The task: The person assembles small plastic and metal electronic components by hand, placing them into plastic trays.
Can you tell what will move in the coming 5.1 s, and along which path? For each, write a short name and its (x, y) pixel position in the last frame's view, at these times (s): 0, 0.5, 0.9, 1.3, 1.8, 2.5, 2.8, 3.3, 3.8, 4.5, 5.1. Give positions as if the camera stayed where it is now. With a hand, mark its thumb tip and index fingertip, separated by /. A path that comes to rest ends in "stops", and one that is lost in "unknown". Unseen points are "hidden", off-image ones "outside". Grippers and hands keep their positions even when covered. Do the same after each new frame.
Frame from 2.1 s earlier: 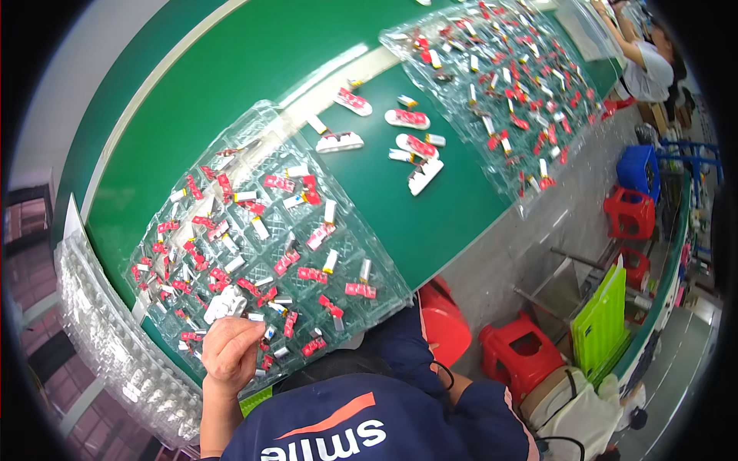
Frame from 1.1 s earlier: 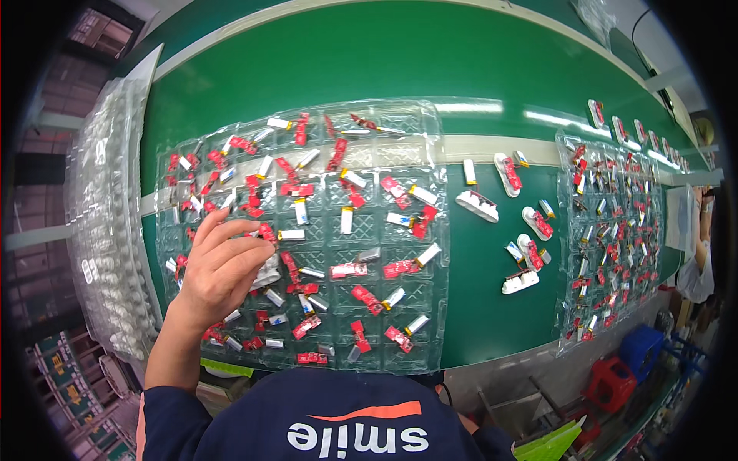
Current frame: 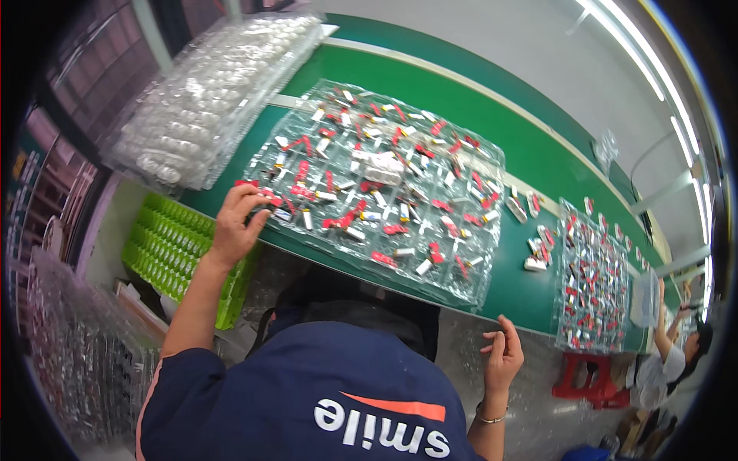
white housing with red circuit board and battery: (545, 236) (545, 236) (545, 236) (545, 236) (545, 236) (545, 236) (545, 236) (545, 236) (545, 236) (558, 239) (596, 205)
white oval plastic housing: (382, 175) (382, 175) (382, 175) (387, 169) (452, 160) (519, 209) (527, 234) (522, 231) (530, 254) stops
white oval plastic housing: (375, 160) (375, 160) (375, 160) (383, 164) (442, 150) (507, 201) (512, 204) (511, 191) (517, 213) stops
white oval plastic housing: (384, 171) (384, 171) (384, 171) (388, 168) (449, 168) (520, 215) (521, 235) stops
white oval plastic housing: (387, 165) (387, 165) (387, 165) (391, 163) (456, 150) (520, 202) (527, 207) (527, 232) stops
left hand: (267, 212)/(267, 199) (267, 222)/(259, 221) (362, 181)/(371, 156) (377, 178)/(393, 153) (446, 152)/(450, 149) (512, 212)/(507, 201) (521, 211)/(520, 214) (509, 200)/(511, 189) (493, 225)/(508, 205) (334, 250)/(345, 248) (338, 255)/(342, 241)
right hand: (498, 333)/(500, 319) (493, 291)/(494, 277) (496, 299)/(476, 288) (554, 311)/(555, 298) (448, 192)/(464, 158) (520, 219)/(525, 204) (531, 218)/(525, 212) (511, 231)/(519, 222) (564, 252)/(568, 249) (552, 251)/(559, 245) (595, 210)/(599, 208)

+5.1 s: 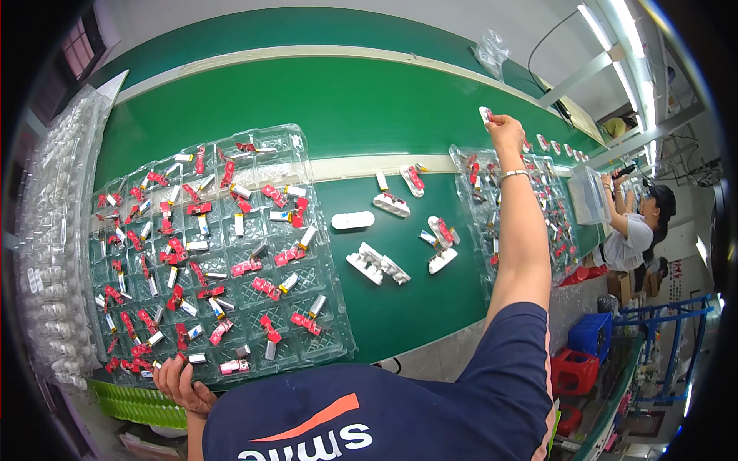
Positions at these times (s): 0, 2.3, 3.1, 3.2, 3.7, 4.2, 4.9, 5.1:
white housing with red circuit board and battery: (487, 118) (492, 132) stops
white housing with red circuit board and battery: (412, 180) (440, 116) (449, 123) stops
white housing with red circuit board and battery: (391, 205) (391, 205) (399, 205) (405, 206) (424, 122) (407, 111) (417, 116) (417, 116)
white housing with red circuit board and battery: (442, 232) (442, 232) (442, 232) (442, 232) (442, 232) (442, 232) (443, 227) (440, 213)
left hand: (194, 382)/(187, 366) (202, 380)/(201, 372) stops
right hand: (487, 123)/(492, 117) (443, 120)/(440, 114) (400, 220)/(406, 190) (403, 213)/(412, 184) (425, 130)/(430, 119) (408, 120)/(414, 108) (449, 230)/(451, 212) (444, 218)/(446, 200)

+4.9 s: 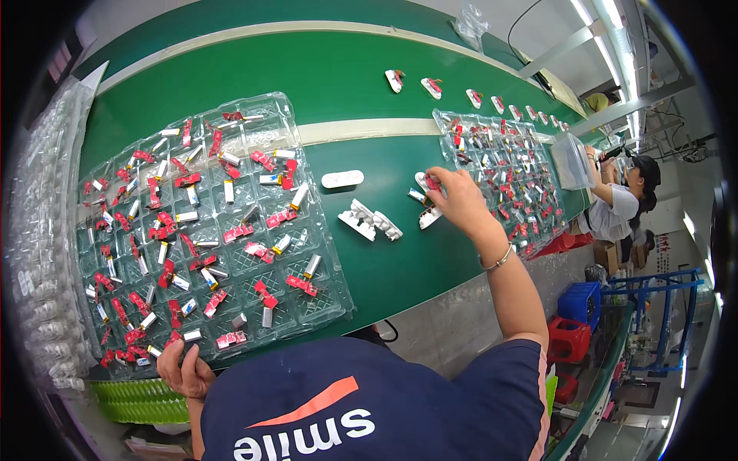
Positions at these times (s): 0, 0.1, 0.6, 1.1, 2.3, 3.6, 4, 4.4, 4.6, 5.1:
white housing with red circuit board and battery: (428, 184) (424, 171) (351, 75) (346, 72) stops
white housing with red circuit board and battery: (430, 217) (430, 217) (430, 217) (430, 217) (317, 64) (309, 72) stops
white oval plastic housing: (387, 226) (387, 226) (387, 226) (387, 226) (387, 226) (396, 181) (389, 174) (393, 150) (323, 217) (192, 228)
left hand: (193, 356)/(191, 348) (193, 359)/(192, 349) (197, 361)/(197, 355) (195, 362)/(195, 357) (184, 380)/(183, 384) (240, 326)/(240, 317) (215, 333)/(212, 324) (205, 328)/(201, 318) (228, 304)/(224, 282) (174, 210)/(202, 187)
right hand: (433, 190)/(435, 172) (428, 178)/(428, 161) (353, 83)/(361, 69) (391, 94)/(393, 74) (323, 70)/(327, 57) (402, 190)/(402, 173) (395, 176)/(399, 169) (395, 155)/(382, 152) (337, 218)/(320, 219) (293, 160)/(293, 150)

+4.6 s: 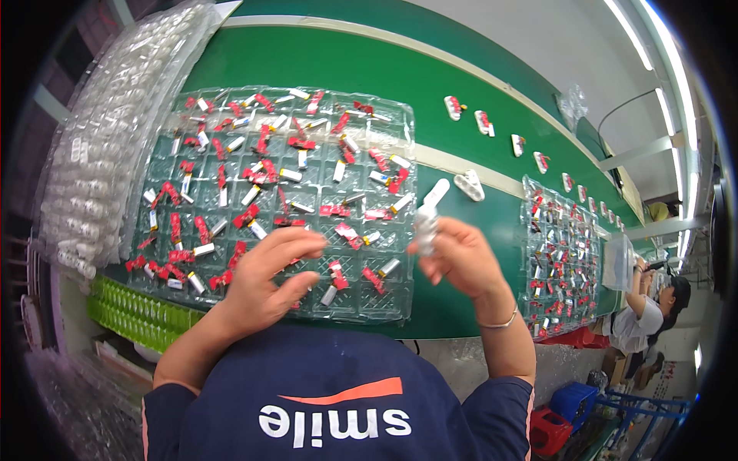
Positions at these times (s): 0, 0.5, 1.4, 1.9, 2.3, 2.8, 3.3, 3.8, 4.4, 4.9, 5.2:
white oval plastic housing: (426, 230) (322, 188) (332, 185) (333, 190) (317, 181) (334, 179) (345, 197) (343, 179) (342, 180) (339, 175) (341, 169)
red circuit board with silver battery: (402, 175) (401, 173) (386, 171) (367, 196) (351, 199) (390, 164) (372, 176) (361, 178) (354, 180) (349, 176) (346, 166)
left hand: (309, 269)/(318, 248) (315, 165)/(334, 157) (336, 183)/(351, 172) (358, 211)/(361, 191) (347, 205)/(342, 181) (331, 183)/(352, 173) (350, 203)/(369, 200) (351, 209)/(358, 190) (357, 216)/(363, 198) (357, 215)/(362, 198) (345, 202)/(351, 189)
right hand: (432, 236)/(416, 231) (410, 172)/(412, 164) (398, 185)/(392, 150) (384, 211)/(379, 192) (372, 223)/(366, 206) (411, 188)/(401, 176) (389, 208)/(386, 188) (384, 212)/(380, 198) (380, 216)/(375, 203) (377, 218)/(373, 205) (358, 225)/(360, 194)

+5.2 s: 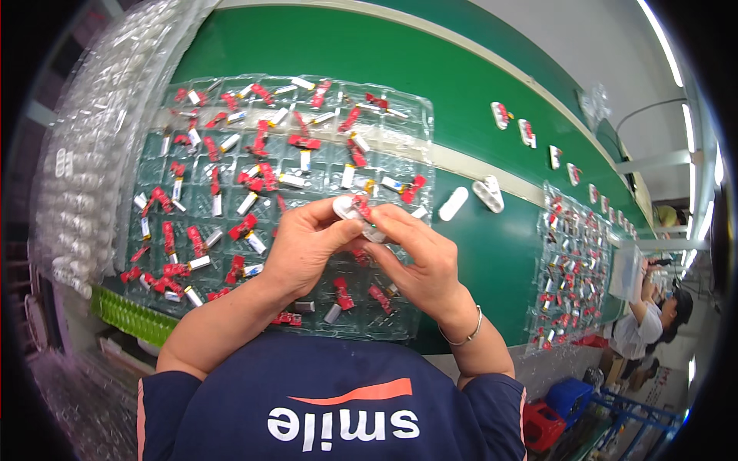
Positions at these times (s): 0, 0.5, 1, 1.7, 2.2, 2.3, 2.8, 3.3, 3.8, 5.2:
white oval plastic housing: (357, 217) (468, 100) (462, 111) stops
white oval plastic housing: (453, 204) (453, 204) (451, 209) (365, 231) (333, 212) (331, 210) (339, 215) (350, 228) (351, 224) (332, 226)
red circuit board with silver battery: (363, 209) (472, 98) (466, 108) stops
red circuit board with silver battery: (411, 190) (411, 190) (411, 190) (411, 190) (411, 192) (411, 190) (414, 190) (369, 216) (371, 214) (342, 218)
left hand: (358, 220)/(365, 202) (355, 211)/(360, 184) (360, 213)/(369, 192) (378, 238)/(387, 209) (351, 201)/(362, 177) (349, 199)/(360, 173) (354, 204)/(369, 180) (367, 224)/(381, 199) (369, 227)/(374, 201) (371, 228)/(373, 209)
right hand: (371, 246)/(376, 215) (462, 106)/(471, 97) (469, 208)/(456, 193) (391, 230)/(385, 209) (426, 183)/(424, 168) (425, 185)/(421, 170) (432, 193)/(430, 179) (397, 229)/(404, 219) (395, 233)/(395, 215) (388, 236)/(385, 217)

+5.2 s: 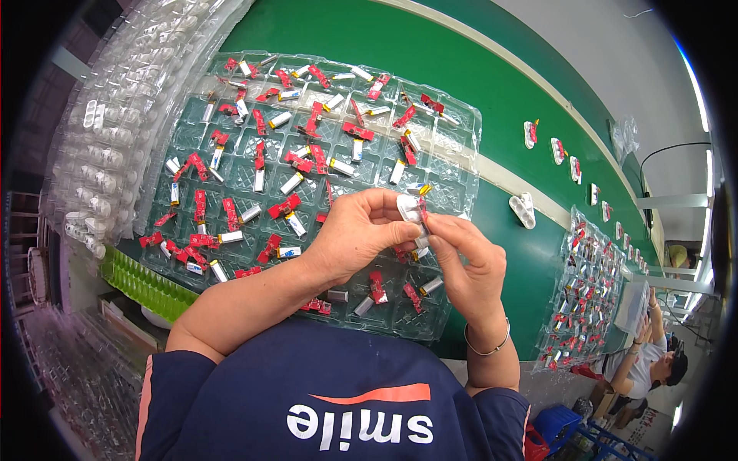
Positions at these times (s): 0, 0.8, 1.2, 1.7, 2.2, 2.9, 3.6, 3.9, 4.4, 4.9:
white oval plastic housing: (413, 219) (503, 111) (506, 128) stops
white oval plastic housing: (521, 212) (521, 212) (521, 212) (517, 222) (437, 250) (406, 208) (425, 231) (428, 226) (429, 228) (428, 233)
red circuit board with silver battery: (423, 213) (507, 109) (511, 126) stops
red circuit board with silver battery: (431, 230) (431, 230) (431, 230) (431, 230) (429, 228) (427, 226) (452, 209) (430, 217) (429, 222) (424, 224)
left hand: (417, 228)/(419, 211) (404, 207)/(409, 184) (405, 211)/(415, 192) (406, 213)/(416, 198) (433, 243)/(451, 222) (388, 180)/(404, 178) (408, 211)/(426, 205) (411, 216)/(427, 199) (413, 228)/(418, 201) (413, 235)/(415, 210)
right hand: (431, 239)/(432, 220) (490, 117)/(498, 104) (520, 172)/(528, 160) (513, 223)/(522, 211) (461, 219)/(426, 224) (445, 237)/(444, 226) (475, 218)/(463, 205) (445, 239)/(446, 226) (440, 244)/(440, 226) (434, 252)/(434, 234)

